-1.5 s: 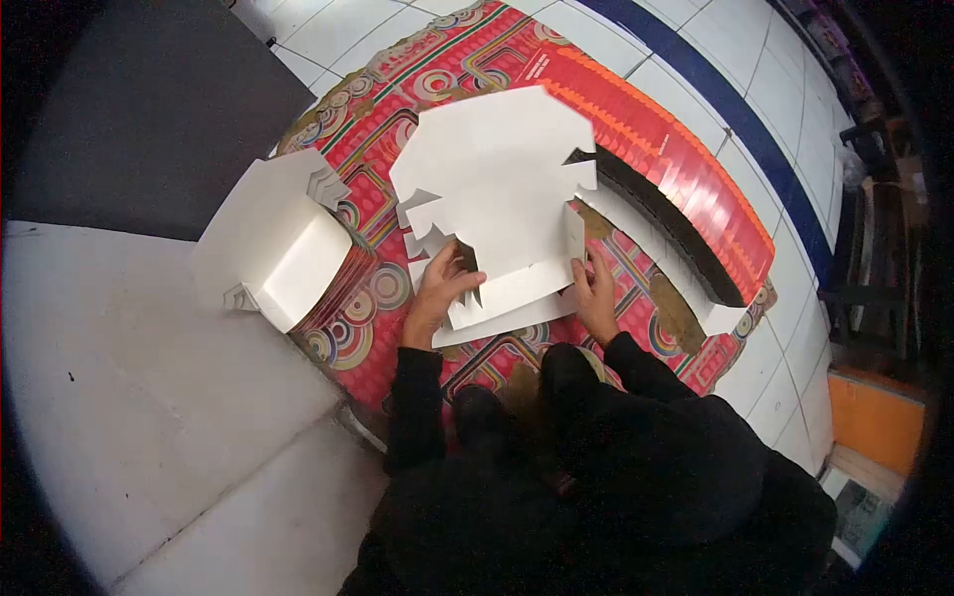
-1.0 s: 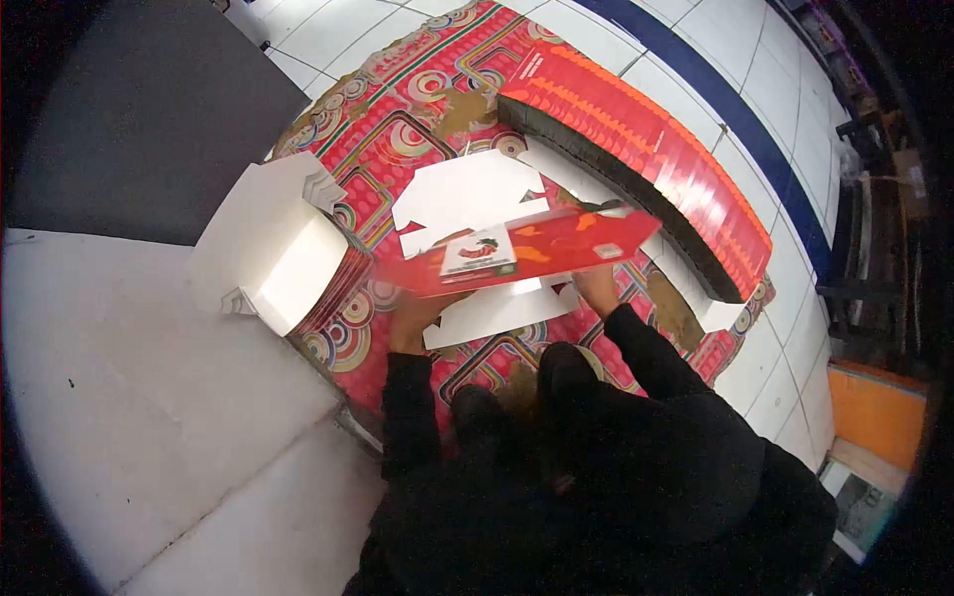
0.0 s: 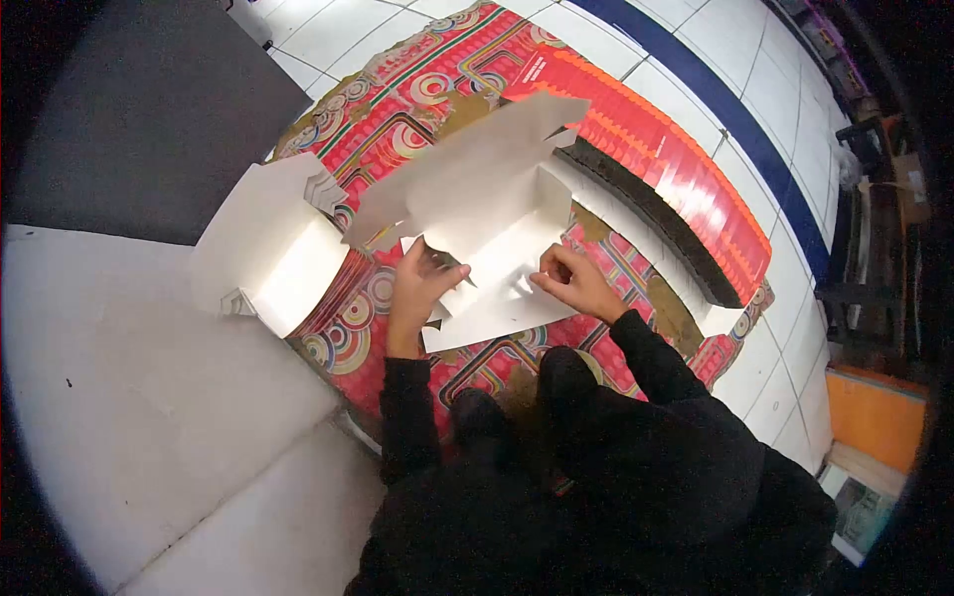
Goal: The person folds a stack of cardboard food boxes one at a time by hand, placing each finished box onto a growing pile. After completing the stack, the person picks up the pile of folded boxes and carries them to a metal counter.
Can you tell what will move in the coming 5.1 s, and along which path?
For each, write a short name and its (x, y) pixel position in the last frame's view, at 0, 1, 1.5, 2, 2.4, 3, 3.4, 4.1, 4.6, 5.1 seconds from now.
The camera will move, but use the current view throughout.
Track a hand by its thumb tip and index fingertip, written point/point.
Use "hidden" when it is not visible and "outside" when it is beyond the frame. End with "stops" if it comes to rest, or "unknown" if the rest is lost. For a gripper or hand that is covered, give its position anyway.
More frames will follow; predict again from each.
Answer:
white and red cardboard food box: (484, 216) (498, 213) (506, 233) (547, 264) (498, 262) (475, 270) (467, 277) (469, 271) (468, 263) (326, 219)
left hand: (465, 270)/(452, 240) (506, 264)/(498, 263) (451, 247)/(459, 252) (492, 278)/(489, 282) (457, 274)/(448, 271) (539, 267)/(531, 272) (517, 261)/(521, 267) (444, 334)/(440, 333) (435, 330)/(437, 321) (314, 318)/(283, 294)
right hand: (533, 283)/(542, 274) (520, 292)/(527, 286) (507, 305)/(508, 284) (501, 295)/(498, 276) (528, 262)/(535, 251) (541, 234)/(548, 240) (527, 262)/(536, 264) (528, 309)/(536, 304) (520, 304)/(512, 275) (379, 165)/(368, 152)

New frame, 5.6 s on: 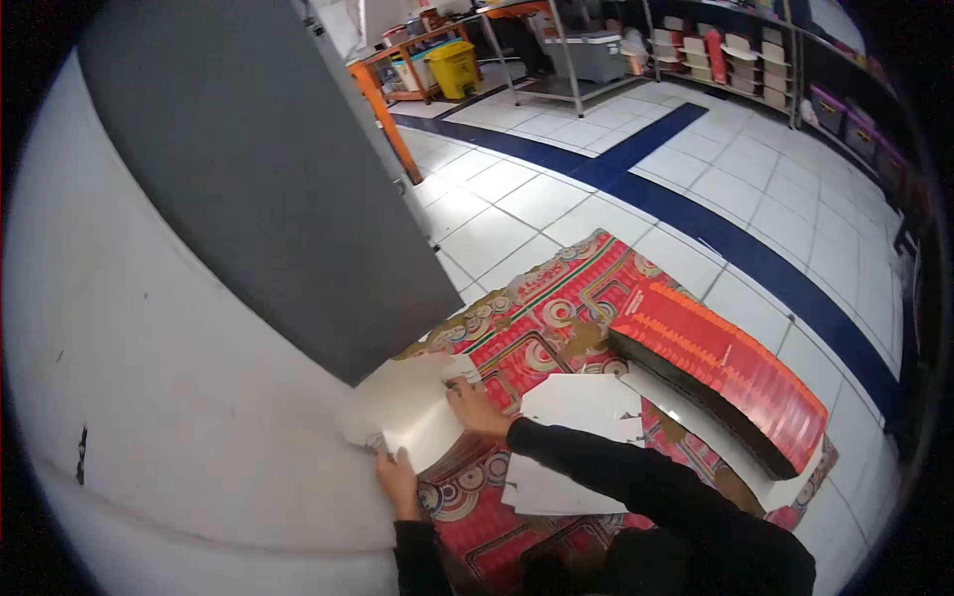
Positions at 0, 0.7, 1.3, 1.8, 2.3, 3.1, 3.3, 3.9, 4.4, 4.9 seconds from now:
white and red cardboard food box: (575, 432) (575, 432) (575, 432) (579, 445) (580, 446) (582, 446) (581, 444) (580, 449) (578, 446) (594, 427)
left hand: (402, 446)/(391, 443) (390, 448)/(389, 448) (491, 483)/(487, 484) (530, 475)/(514, 472) (529, 475)/(517, 474) (585, 497)/(553, 470) (604, 484)/(572, 457) (606, 458)/(604, 465) (615, 473)/(615, 472) (541, 460)/(537, 461)
right hand: (446, 395)/(451, 386) (458, 402)/(465, 398) (620, 454)/(641, 442) (643, 462)/(645, 459) (642, 457)/(648, 449) (600, 490)/(610, 463) (615, 486)/(619, 461) (624, 486)/(625, 475) (623, 478)/(628, 468) (649, 465)/(650, 450)

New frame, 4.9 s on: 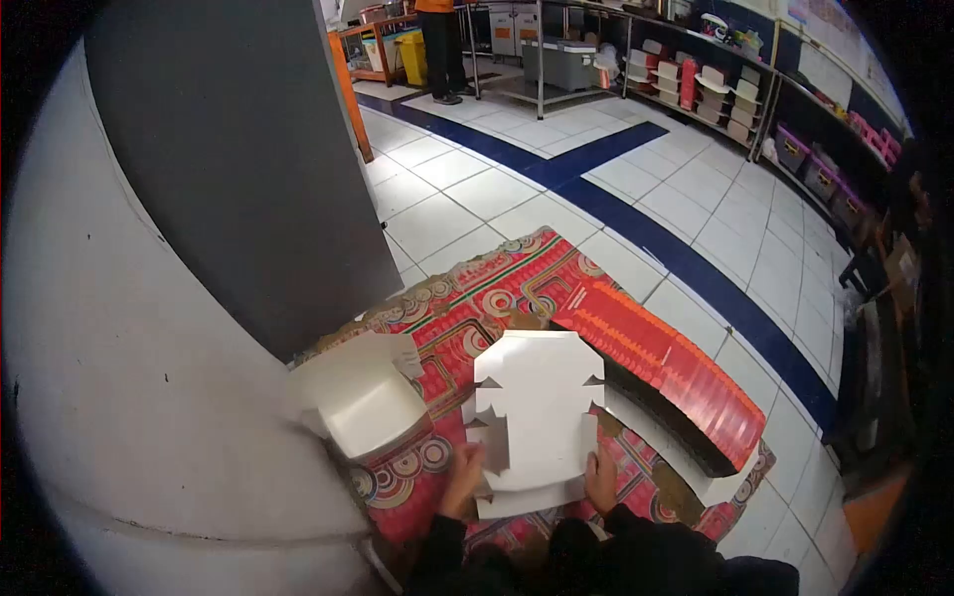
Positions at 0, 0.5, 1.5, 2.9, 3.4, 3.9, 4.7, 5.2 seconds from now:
white and red cardboard food box: (538, 414) (531, 417) (532, 407) (559, 446) (564, 459) (556, 465) (538, 427) (539, 431)
left hand: (479, 447)/(474, 448) (518, 450)/(512, 434) (538, 432)/(531, 433) (521, 457)/(513, 449) (529, 469)/(525, 471) (514, 474)/(509, 472) (524, 472)/(520, 464) (527, 471)/(526, 463)
right hand: (589, 457)/(589, 442) (592, 455)/(597, 430) (552, 462)/(560, 461) (530, 474)/(529, 458) (523, 477)/(520, 468) (525, 474)/(527, 474) (532, 467)/(534, 465) (536, 464)/(538, 460)

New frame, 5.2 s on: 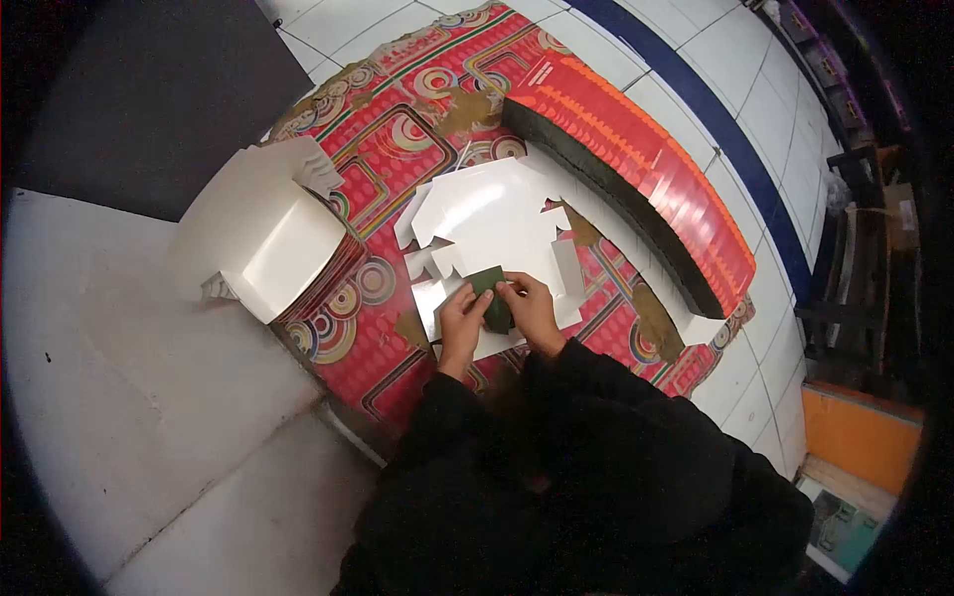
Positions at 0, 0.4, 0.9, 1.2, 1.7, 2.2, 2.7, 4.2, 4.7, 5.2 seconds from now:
white and red cardboard food box: (499, 238) (501, 246) (506, 245) (513, 258) (500, 250) (517, 276) (502, 261) (479, 288) (312, 209) (242, 238)
left hand: (489, 292)/(487, 282) (490, 295)/(488, 285) (490, 296)/(486, 288) (445, 276)/(451, 280) (464, 270)/(464, 277) (470, 302)/(464, 300) (463, 288)/(453, 286) (454, 343)/(445, 328) (291, 317)/(248, 295) (228, 294)/(233, 292)
right hand: (499, 283)/(501, 276) (500, 288)/(500, 283) (500, 289)/(502, 282) (494, 288)/(493, 290) (482, 294)/(478, 295) (473, 291)/(470, 293) (563, 209)/(569, 194) (528, 328)/(529, 308) (394, 172)/(383, 151) (281, 188)/(289, 171)

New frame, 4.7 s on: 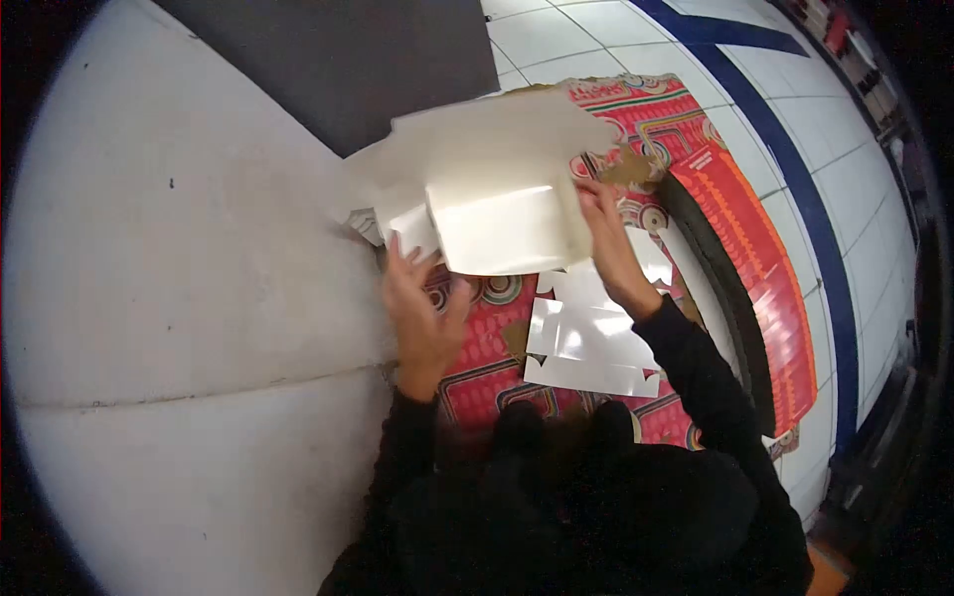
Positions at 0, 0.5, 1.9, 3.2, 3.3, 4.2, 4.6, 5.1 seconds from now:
white and red cardboard food box: (499, 197) (415, 191) (432, 210) (437, 195) stops
white and red cardboard food box: (593, 320) (593, 320) (593, 320) (608, 288) (610, 289) (595, 287) (594, 288) (603, 288)
left hand: (457, 275)/(420, 239) (376, 233)/(377, 233) (373, 230)/(372, 222) (576, 351)/(569, 312) (579, 351)/(569, 309) (629, 327)/(632, 325) (622, 335)/(619, 320) (566, 302)/(564, 302)
right hand: (585, 199)/(576, 177) (476, 166)/(483, 156) (480, 170)/(485, 167) (610, 353)/(631, 328) (617, 353)/(636, 328) (637, 360)/(641, 349) (643, 341)/(648, 333) (655, 345)/(657, 336)

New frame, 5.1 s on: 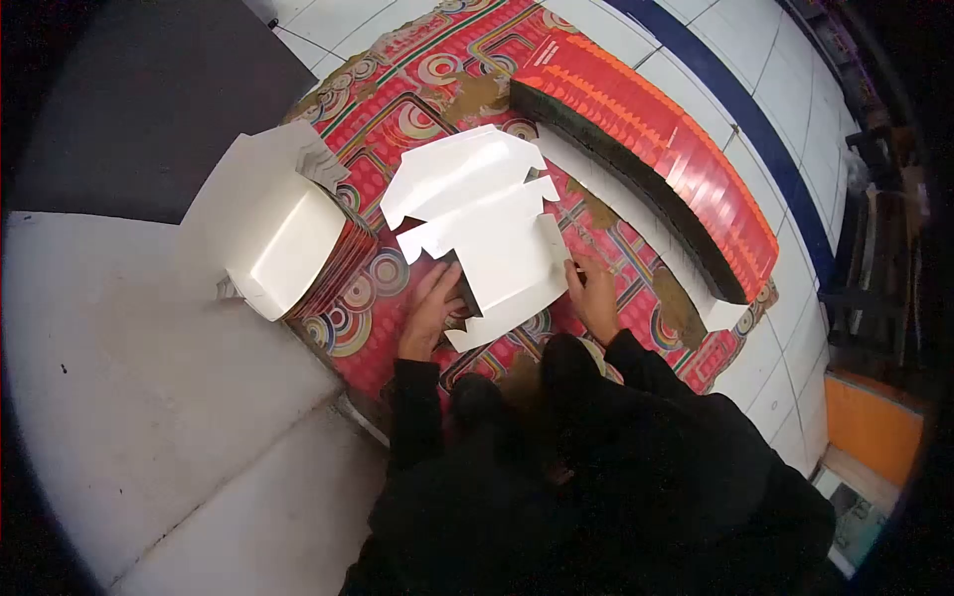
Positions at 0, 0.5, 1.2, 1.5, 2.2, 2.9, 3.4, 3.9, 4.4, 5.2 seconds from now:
white and red cardboard food box: (480, 235) (468, 223) (503, 211) (506, 234) (535, 267) (522, 235) (494, 245) (487, 267) (482, 272) (480, 272)
left hand: (452, 266)/(455, 262) (465, 244)/(469, 246) (497, 261)/(498, 262) (447, 248)/(452, 255) (479, 279)/(472, 273) (538, 275)/(525, 270) (570, 265)/(548, 266) (528, 255)/(531, 257) (482, 320)/(478, 301) (454, 340)/(452, 331)
right hand: (569, 265)/(568, 255) (536, 295)/(543, 264) (521, 291)/(529, 282) (511, 308)/(509, 288) (484, 304)/(481, 275) (565, 215)/(577, 216) (567, 219)/(568, 222) (542, 252)/(547, 254) (543, 277)/(548, 245) (539, 307)/(533, 290)

